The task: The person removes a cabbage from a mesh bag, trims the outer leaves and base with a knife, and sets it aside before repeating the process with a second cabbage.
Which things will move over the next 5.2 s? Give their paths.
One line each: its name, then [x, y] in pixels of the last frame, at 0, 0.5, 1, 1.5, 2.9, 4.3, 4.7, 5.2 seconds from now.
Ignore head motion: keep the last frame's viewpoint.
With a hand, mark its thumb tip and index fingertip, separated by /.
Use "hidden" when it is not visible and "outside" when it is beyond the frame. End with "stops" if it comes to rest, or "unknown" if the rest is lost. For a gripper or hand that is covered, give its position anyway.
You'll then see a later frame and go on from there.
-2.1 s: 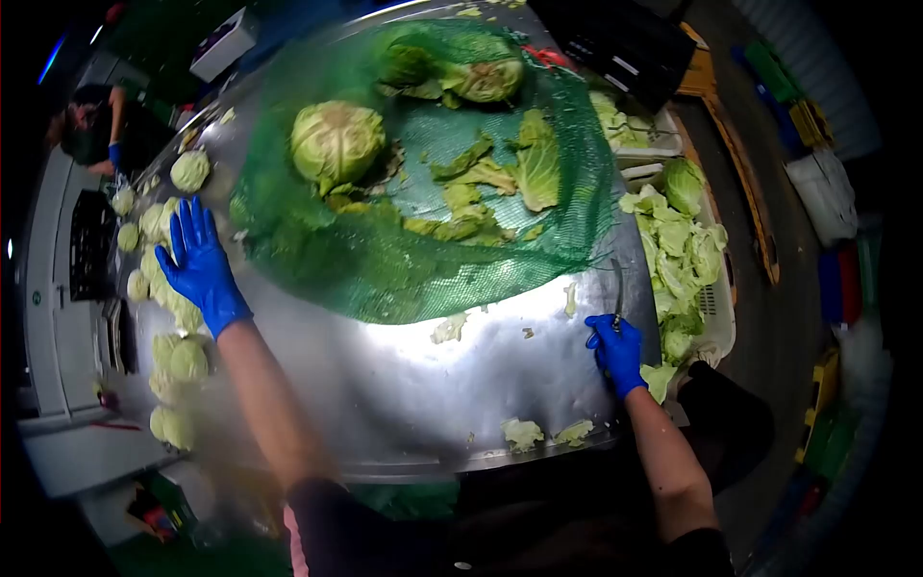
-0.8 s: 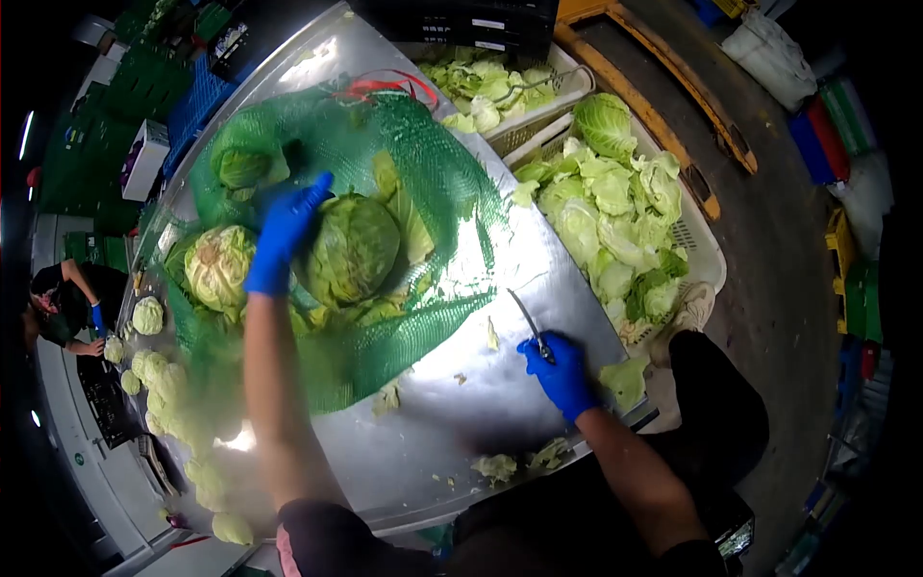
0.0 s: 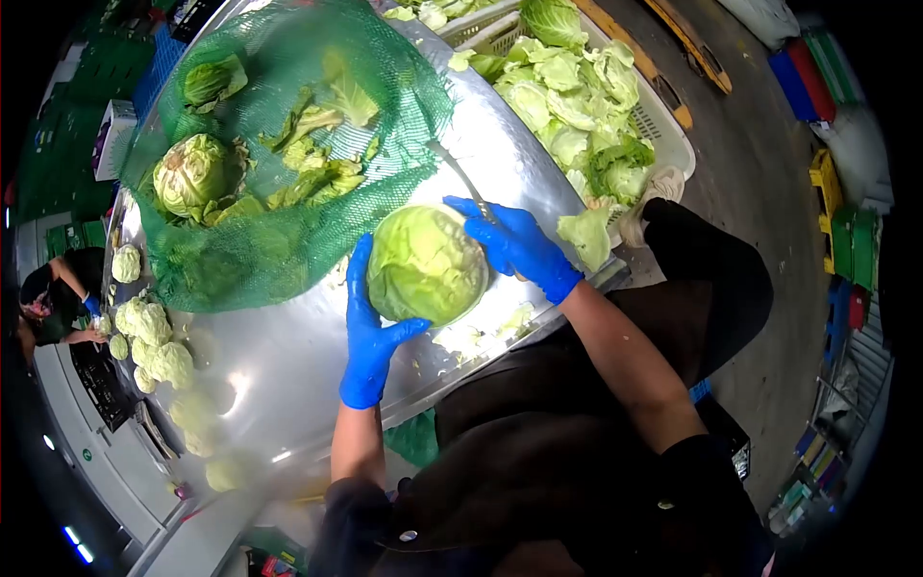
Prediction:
curved knife: [467, 185] [489, 261] [484, 244] hidden hidden hidden hidden [429, 148]
large green cabbage: [425, 267] [432, 258] [426, 238] [434, 237] [444, 270] [411, 271] [422, 239] [432, 216]
left hand: [436, 318]/[370, 240] [449, 283]/[380, 223] [428, 236]/[380, 198] [439, 227]/[393, 194] [440, 291]/[392, 231] [436, 313]/[351, 250] [459, 279]/[364, 220] [467, 250]/[375, 201]
right hand: [465, 228]/[454, 209] [495, 281]/[506, 274] [484, 254]/[494, 252] [489, 250]/[493, 246] [483, 224]/[474, 175] [525, 184]/[536, 163] [438, 232]/[443, 178] [444, 179]/[454, 154]

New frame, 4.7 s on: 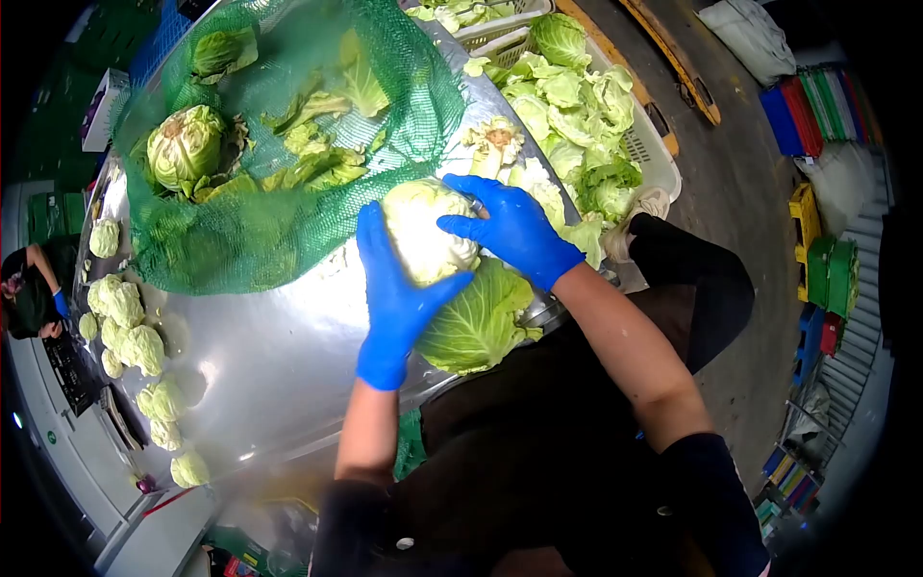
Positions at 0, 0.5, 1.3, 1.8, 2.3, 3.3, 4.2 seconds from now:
curved knife: hidden [443, 144] [448, 193] [517, 155] [437, 195] [494, 189] hidden
large green cabbage: [428, 232] [439, 211] [427, 216] [437, 242] [443, 217] [444, 213] [446, 242]
left hand: [464, 274]/[372, 207] [473, 247]/[386, 189] [457, 240]/[370, 194] [460, 278]/[392, 203] [474, 251]/[398, 188] [479, 244]/[388, 201] [474, 278]/[392, 225]
right hand: [448, 225]/[455, 174] [455, 176]/[464, 153] [446, 216]/[456, 165] [508, 170]/[516, 156] [454, 218]/[458, 163] [465, 199]/[479, 164] [498, 169]/[518, 166]

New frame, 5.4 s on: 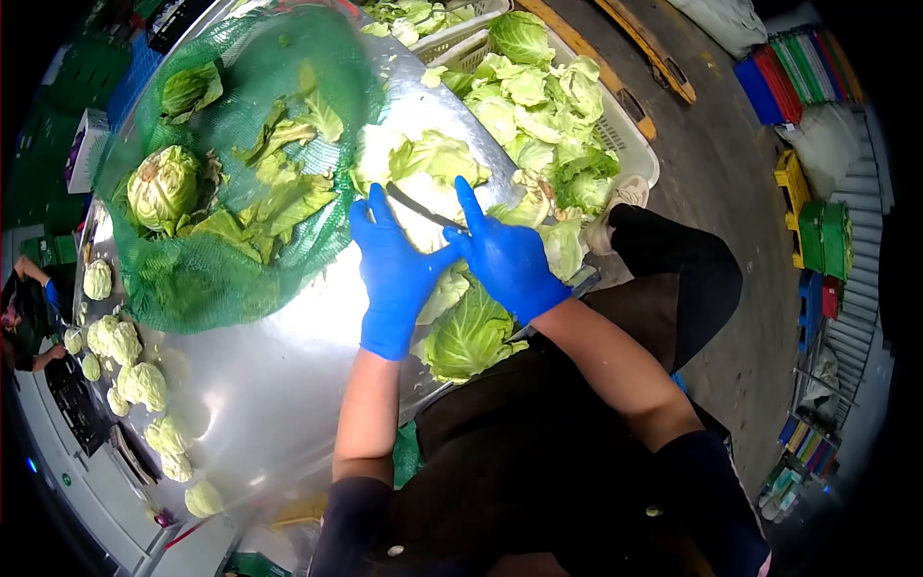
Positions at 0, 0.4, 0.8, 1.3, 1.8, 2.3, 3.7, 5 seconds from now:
curved knife: [427, 213] [476, 183] [515, 160] [418, 212] [490, 191] [433, 198] [493, 166] [480, 218]
large green cabbage: [424, 216] [432, 222] [391, 267] [404, 264] [392, 271] [418, 255] [451, 255] [440, 281]
left hand: [457, 243]/[372, 185] [459, 254]/[370, 204] [427, 289]/[339, 265] [333, 225]/[325, 215] [396, 315]/[387, 227] [406, 300]/[383, 202] [471, 299]/[410, 222] [458, 305]/[401, 243]
right hand: [449, 238]/[463, 183] [443, 177]/[466, 173] [494, 169]/[513, 149] [430, 266]/[435, 216] [475, 205]/[473, 189] [438, 265]/[440, 210] [494, 193]/[507, 190] [470, 245]/[462, 202]

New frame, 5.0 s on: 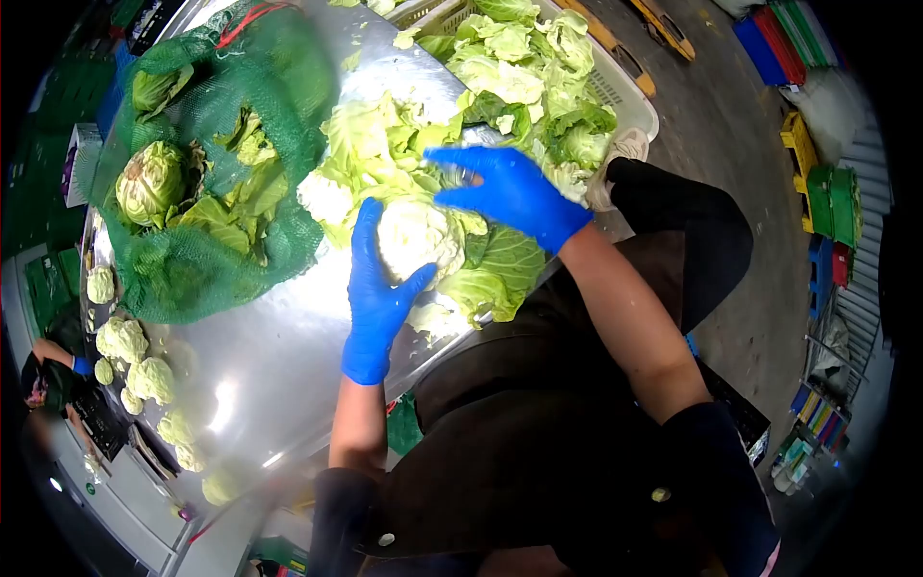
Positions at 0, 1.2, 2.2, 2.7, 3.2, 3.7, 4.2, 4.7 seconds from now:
curved knife: [454, 172] [418, 182] [394, 205] [394, 190] [443, 149] [453, 200] [416, 141] [438, 216]
large green cabbage: [418, 242] [389, 259] [394, 261] [399, 236] [401, 236] [418, 262] [406, 274] [358, 260]
left hand: [439, 267]/[375, 206] [417, 274]/[352, 228] [340, 261]/[395, 238] [431, 259]/[355, 207] [428, 263]/[356, 207] [443, 301]/[366, 215] [334, 279]/[372, 244] [357, 281]/[340, 237]
right hand: [445, 202]/[435, 158] [448, 210]/[440, 185] [382, 224]/[387, 204] [416, 217]/[423, 176] [464, 177]/[462, 155] [426, 224]/[421, 217] [421, 181]/[412, 174] [436, 235]/[428, 208]

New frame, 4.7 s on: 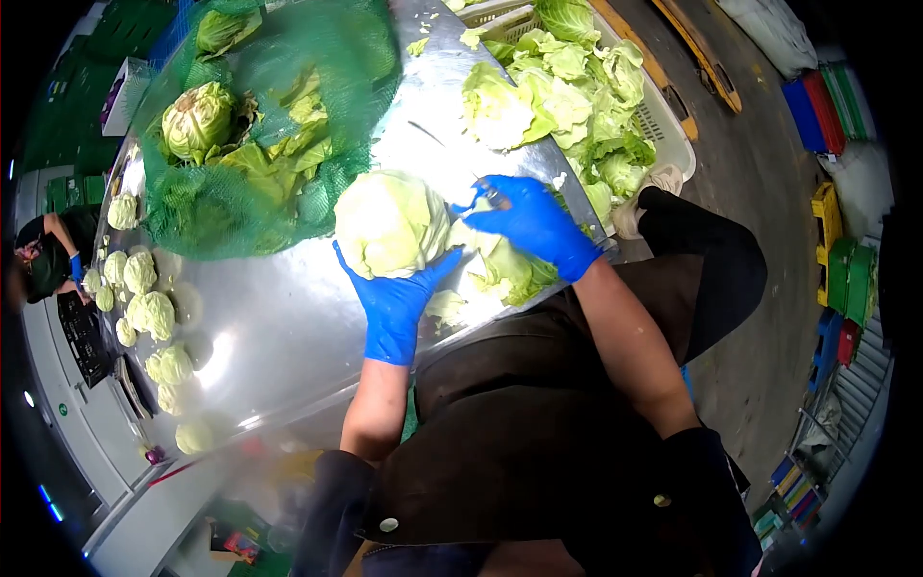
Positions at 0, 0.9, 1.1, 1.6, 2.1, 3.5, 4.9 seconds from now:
curved knife: [476, 202] [495, 218] [482, 166] [424, 193] [438, 141] [481, 117] [457, 150]
large green cabbage: [392, 225] [418, 209] [422, 199] [426, 200] [435, 206] [433, 232] [408, 225]
left hand: [389, 241]/[378, 203] [447, 265]/[355, 192] [456, 233]/[372, 184] [463, 218]/[390, 170] [458, 235]/[389, 188] [424, 269]/[405, 182] [424, 260]/[383, 184]
right hand: [470, 219]/[467, 193] [482, 192]/[451, 180] [474, 196]/[467, 191] [450, 210]/[459, 156] [452, 158]/[480, 165] [494, 177]/[493, 156] [450, 155]/[459, 154]

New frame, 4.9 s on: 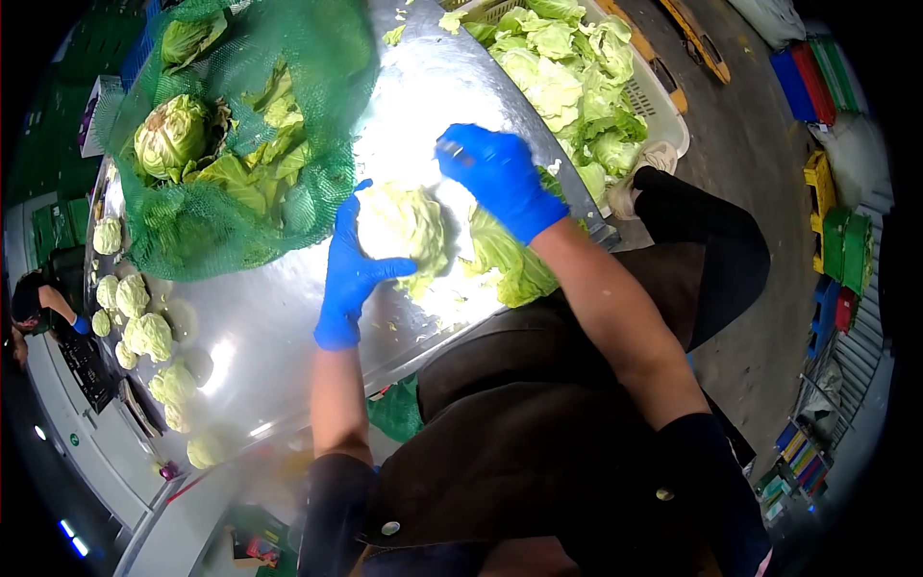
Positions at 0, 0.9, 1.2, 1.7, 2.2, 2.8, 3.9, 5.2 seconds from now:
curved knife: [446, 147] [410, 155] [478, 90] [475, 170] [456, 199] [473, 243] [434, 158] [465, 115]
large green cabbage: [399, 229] [399, 254] [388, 249] [356, 228] [355, 218] [341, 239] [135, 281] [135, 281]
pale cabbage with brown stem: [172, 137] [172, 137] [172, 137] [172, 137] [172, 137] [172, 137] [172, 137] [339, 163]
large green outer cabbage leaf: [515, 258] [515, 258] [515, 258] [515, 258] [515, 258] [513, 233] hidden hidden
left hand: [419, 268]/[369, 187] [353, 244]/[379, 221] [321, 257]/[358, 223] [286, 255]/[330, 201] [287, 257]/[328, 202] [283, 280]/[320, 221] [89, 196]/[89, 179] [336, 241]/[316, 211]
right hand: [438, 154]/[448, 151] [412, 203]/[408, 189] [475, 171]/[472, 164] [430, 205]/[441, 126] [416, 217]/[424, 189] [460, 256]/[464, 245] [429, 188]/[427, 195] [453, 157]/[447, 156]

